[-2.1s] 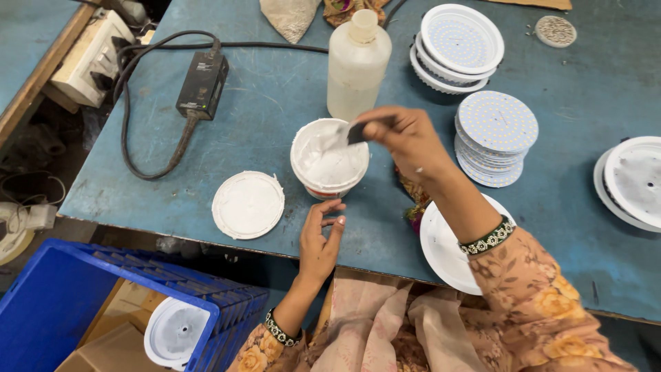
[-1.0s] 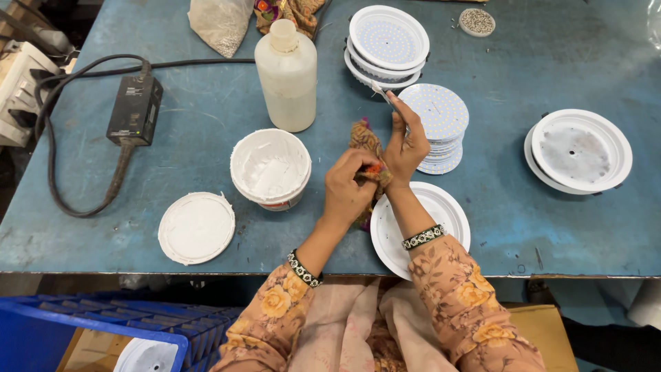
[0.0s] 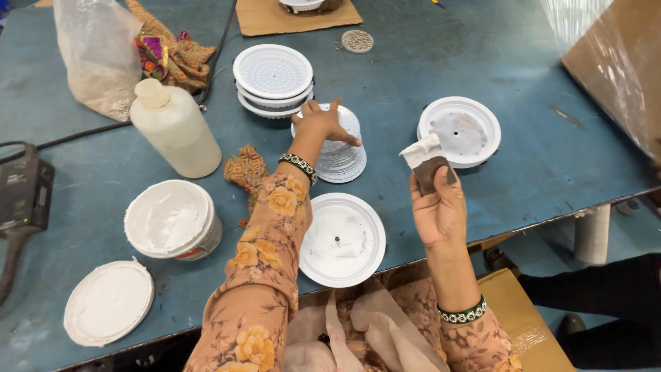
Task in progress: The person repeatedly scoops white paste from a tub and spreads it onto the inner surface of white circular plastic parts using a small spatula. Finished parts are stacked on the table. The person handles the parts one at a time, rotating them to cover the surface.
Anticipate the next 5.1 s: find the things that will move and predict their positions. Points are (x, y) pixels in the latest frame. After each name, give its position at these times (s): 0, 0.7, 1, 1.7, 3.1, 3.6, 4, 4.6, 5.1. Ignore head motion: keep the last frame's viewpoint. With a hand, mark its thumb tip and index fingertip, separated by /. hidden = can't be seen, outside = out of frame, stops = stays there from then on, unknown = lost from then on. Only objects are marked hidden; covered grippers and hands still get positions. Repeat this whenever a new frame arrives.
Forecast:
small metal spatula: (428, 163) (411, 163) (369, 197) (335, 249) (338, 271) (333, 276) (329, 262) (343, 278) (327, 229)
round LED board: (330, 126) (308, 133) (302, 202) (290, 244) (288, 238) (290, 237) (287, 236) (286, 239) (302, 265)
left hand: (358, 149)/(336, 100) (321, 131)/(294, 92) (262, 188)/(303, 151) (269, 235)/(319, 181) (265, 226)/(294, 192) (265, 223)/(297, 191) (265, 225)/(295, 191) (253, 224)/(294, 190) (304, 275)/(324, 201)
right hand: (447, 170)/(440, 158) (429, 168)/(424, 155) (389, 200)/(379, 189) (360, 263)/(349, 253) (370, 283)/(352, 270) (369, 288)/(347, 280) (365, 272)/(344, 263) (377, 282)/(358, 277) (351, 250)/(339, 234)

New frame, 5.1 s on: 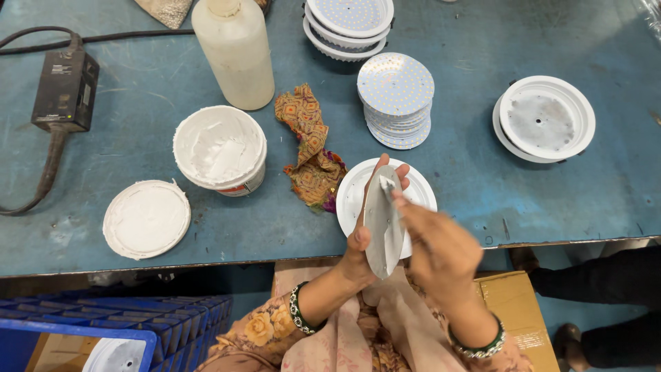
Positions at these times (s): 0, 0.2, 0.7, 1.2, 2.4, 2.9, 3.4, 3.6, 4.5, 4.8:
small metal spatula: (389, 189) (380, 211) (393, 190) (420, 198) (374, 215) (358, 241) (400, 189) (380, 181) (360, 240) (401, 232)
round LED board: (384, 221) (378, 217) (380, 220) (387, 224) (374, 209) (363, 204) (369, 208) (369, 210) (352, 196) (351, 196)
left hand: (365, 233)/(382, 160) (356, 225)/(377, 157) (361, 240)/(386, 159) (380, 258)/(389, 161) (343, 213)/(372, 158) (324, 192)/(360, 154) (327, 204)/(375, 151) (332, 208)/(376, 152) (319, 198)/(341, 144) (300, 183)/(358, 143)
right hand: (411, 217)/(405, 196) (394, 241)/(383, 220) (420, 216)/(414, 200) (433, 204)/(434, 189) (392, 236)/(390, 221) (378, 268)/(371, 250) (427, 212)/(417, 193) (408, 202)/(396, 183) (389, 268)/(378, 248) (426, 250)/(413, 230)

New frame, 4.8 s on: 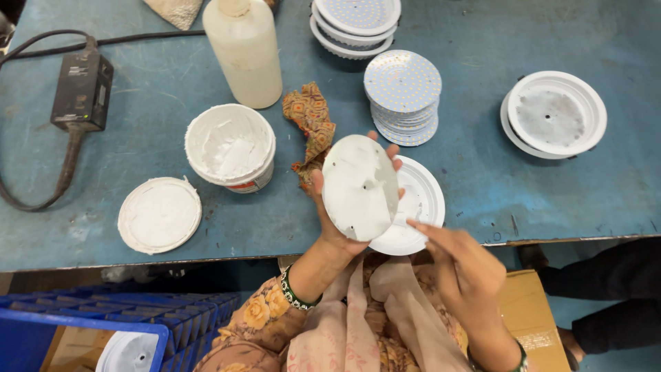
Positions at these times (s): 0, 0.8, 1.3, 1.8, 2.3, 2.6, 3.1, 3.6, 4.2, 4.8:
small metal spatula: (409, 223) (385, 217) (388, 211) (406, 184) (411, 194) (392, 227) (431, 200) (426, 213) (497, 222) (513, 191)
round LED board: (360, 187) (382, 184) (385, 175) (401, 181) (394, 188) (395, 188) (419, 211) (389, 207) (416, 202) (437, 203)
white round plastic housing: (404, 205) (404, 205) (404, 205) (404, 205) (404, 205) (404, 205) (404, 205) (404, 205) (404, 205) (421, 204)
left hand: (311, 172)/(368, 135) (345, 197)/(381, 142) (338, 178)/(386, 142) (344, 185)/(396, 150) (336, 178)/(387, 148) (337, 178)/(382, 145) (369, 238)/(399, 159) (340, 219)/(379, 152) (433, 243)/(435, 168) (382, 241)/(402, 237)
right hand: (434, 242)/(421, 221) (404, 237)/(402, 219) (412, 235)/(397, 221) (427, 204)/(419, 194) (435, 211)/(426, 198) (419, 255)/(403, 237) (439, 206)/(441, 191) (441, 221)/(442, 205) (510, 230)/(514, 219) (528, 198)/(526, 195)

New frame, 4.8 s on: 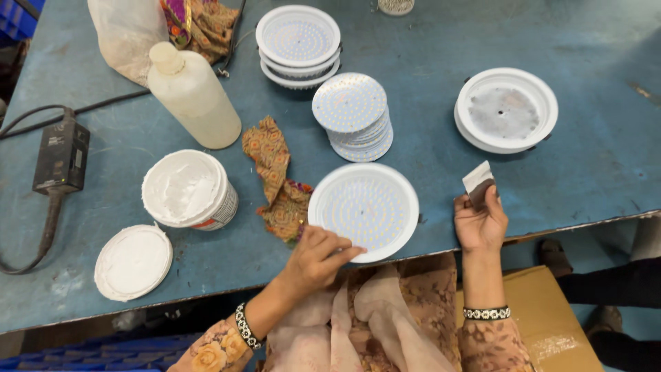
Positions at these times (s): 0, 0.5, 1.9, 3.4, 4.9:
small metal spatula: (479, 184) (474, 186) (198, 176) (188, 174) (276, 196)
round LED board: (362, 211) (310, 24) (270, 22) (270, 22) hidden
white round plastic housing: (362, 213) (307, 30) (272, 25) (272, 25) hidden
white round plastic housing: (506, 107) (506, 107) (300, 226) (302, 217) (304, 210)
left hand: (344, 253)/(360, 247) (323, 55)/(325, 44) (297, 268)/(305, 258) (265, 238)/(247, 213) (268, 193)/(264, 177)
right hand: (495, 189)/(493, 186) (492, 189)/(490, 183) (224, 174)/(202, 171) (209, 164)/(194, 164) (303, 201)/(280, 194)

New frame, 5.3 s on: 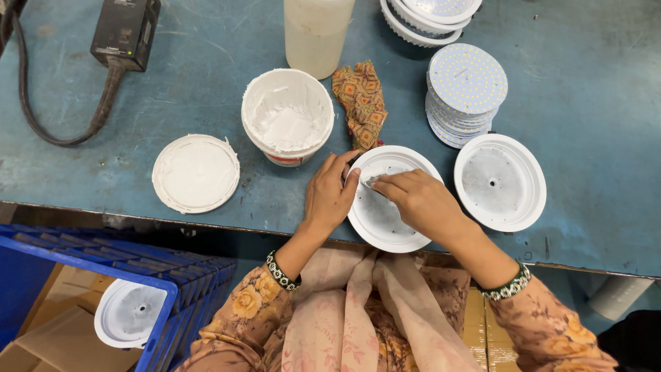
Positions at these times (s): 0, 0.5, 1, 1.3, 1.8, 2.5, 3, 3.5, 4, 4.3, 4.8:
small metal spatula: (370, 184) (377, 216) (415, 201) (408, 183) (401, 183) (399, 172) (414, 220) (407, 204) (387, 222) (411, 224) (378, 183)
right hand: (399, 198)/(375, 184) (400, 246)/(377, 223) (449, 212)/(423, 199) (411, 209)/(404, 188) (418, 184)/(390, 172) (426, 184)/(401, 171) (433, 253)/(412, 222) (428, 223)/(410, 201) (406, 243)/(385, 226) (441, 229)/(417, 220) (399, 199)/(381, 186)

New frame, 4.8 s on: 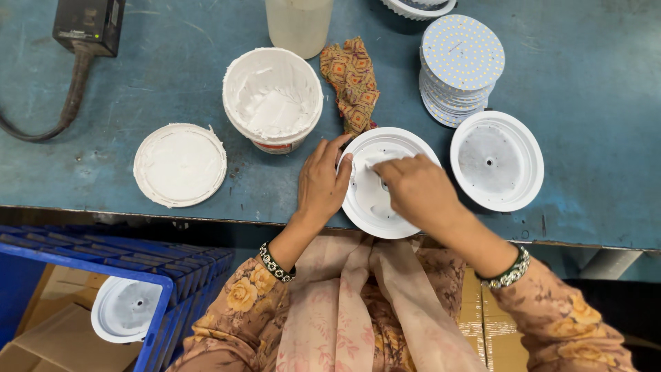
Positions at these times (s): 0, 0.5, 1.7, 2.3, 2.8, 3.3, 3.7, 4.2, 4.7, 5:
small metal spatula: (373, 168) (369, 161) (555, 206) (551, 205) (498, 217) (469, 249) (516, 193) (258, 101) (275, 99) (281, 81)
round LED board: (463, 52) (463, 52) (472, 57) (498, 43) (473, 191) (439, 178) (302, 186) (256, 213) (264, 198) (272, 207)
left hand: (350, 155)/(347, 135) (350, 156)/(347, 136) (482, 87)/(468, 13) (540, 42)/outside (458, 179)/(480, 123) (422, 165)/(427, 114) (237, 187)/(307, 107) (186, 213)/(245, 171) (190, 192)/(258, 149) (198, 200)/(269, 159)
right hand: (395, 184)/(377, 171) (381, 169)/(368, 159) (565, 216)/(564, 209) (567, 215)/(567, 204) (520, 245)/(524, 227) (482, 273)/(488, 263) (515, 203)/(518, 185) (270, 100)/(256, 105) (279, 103)/(270, 104) (299, 71)/(279, 70)

